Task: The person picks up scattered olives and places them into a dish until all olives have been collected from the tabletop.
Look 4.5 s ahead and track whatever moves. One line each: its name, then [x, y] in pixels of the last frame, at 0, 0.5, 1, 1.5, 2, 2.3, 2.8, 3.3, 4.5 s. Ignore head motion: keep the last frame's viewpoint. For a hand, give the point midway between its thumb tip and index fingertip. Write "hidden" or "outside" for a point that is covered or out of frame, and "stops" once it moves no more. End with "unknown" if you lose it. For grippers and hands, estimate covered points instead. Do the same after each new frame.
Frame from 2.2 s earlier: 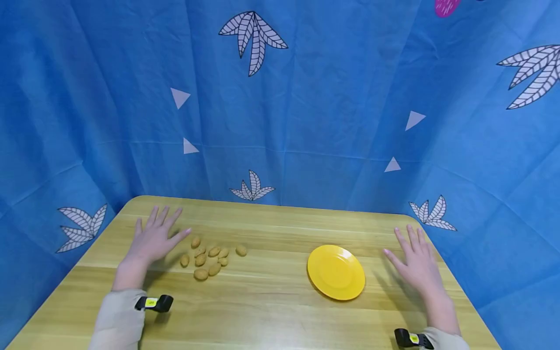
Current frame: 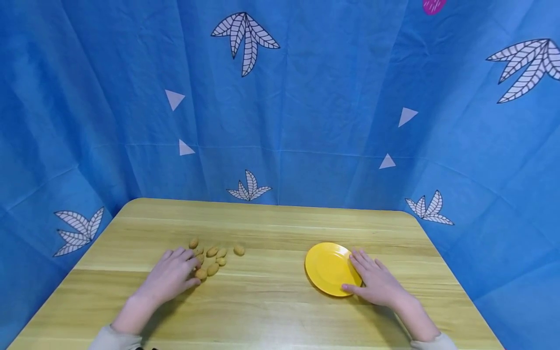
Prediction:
tan olive: [200, 274] [212, 264] [235, 251] [255, 250] [278, 249] [292, 249] [313, 250] [329, 252] [339, 257]
left hand: [204, 274] [213, 263] [237, 253] [256, 251] [279, 251] [293, 250] [313, 251] [329, 253] [339, 255]

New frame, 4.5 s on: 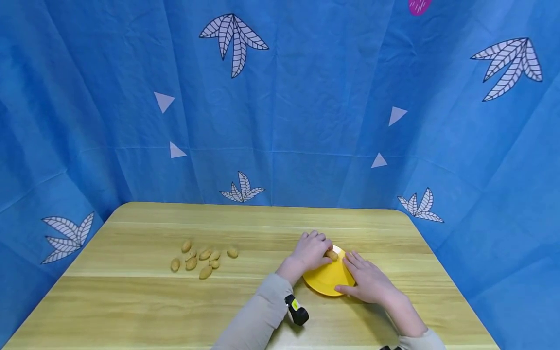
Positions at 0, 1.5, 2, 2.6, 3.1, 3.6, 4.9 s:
left hand: [333, 254] [303, 255] [276, 257] [241, 262] [218, 267] [210, 271] [216, 271]

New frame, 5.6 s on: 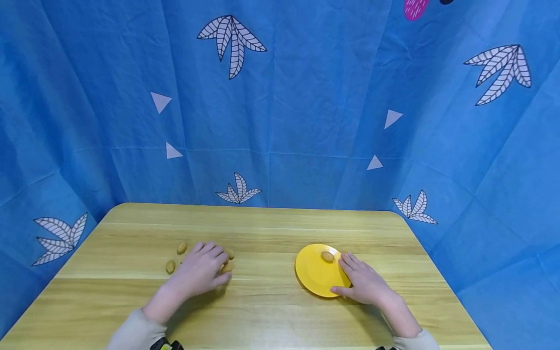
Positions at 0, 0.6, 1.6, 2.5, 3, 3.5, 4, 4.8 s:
tan olive: [227, 269] [249, 265] [288, 257] [321, 258] [330, 262] stops
left hand: [230, 267] [251, 264] [290, 256] [321, 259] [330, 263] stops

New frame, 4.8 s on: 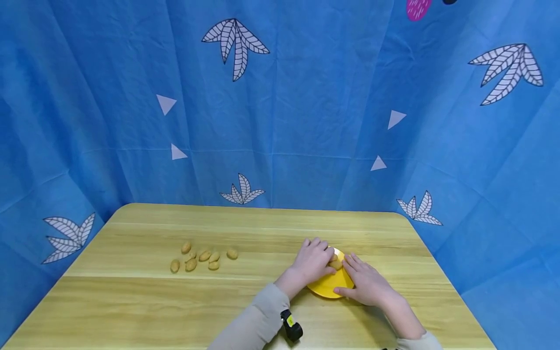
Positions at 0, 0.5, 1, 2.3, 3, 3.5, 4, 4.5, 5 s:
tan olive: [232, 254] [232, 254] [232, 254] [232, 254] [232, 254] [234, 254] [234, 253] [243, 252] [261, 253]
left hand: [334, 265] [326, 264] [313, 265] [260, 250] [245, 251] [241, 252] [240, 251] [250, 250] [267, 252]

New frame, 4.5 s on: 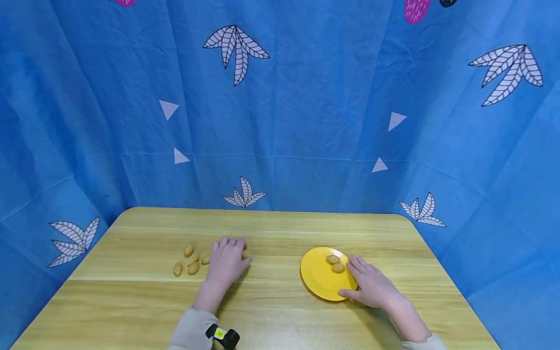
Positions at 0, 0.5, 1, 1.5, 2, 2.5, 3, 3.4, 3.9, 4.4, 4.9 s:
tan olive: [245, 255] [263, 255] [281, 260] [293, 259] [304, 261] [312, 262] [318, 261] [320, 260] stops
left hand: [252, 253] [269, 254] [286, 259] [298, 260] [310, 260] [317, 261] [322, 260] [325, 257] [328, 256] [328, 256] [323, 254]

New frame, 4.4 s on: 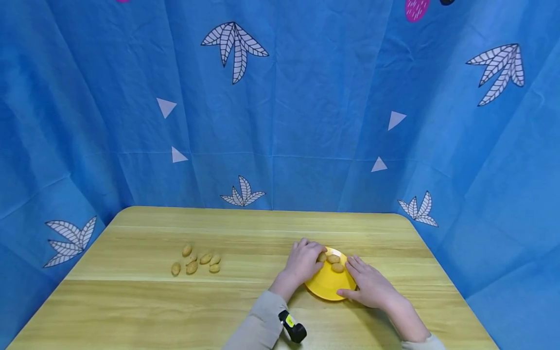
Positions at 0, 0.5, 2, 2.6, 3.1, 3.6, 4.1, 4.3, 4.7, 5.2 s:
left hand: [327, 255] [322, 253] [273, 250] [241, 255] [223, 260] [217, 266] stops

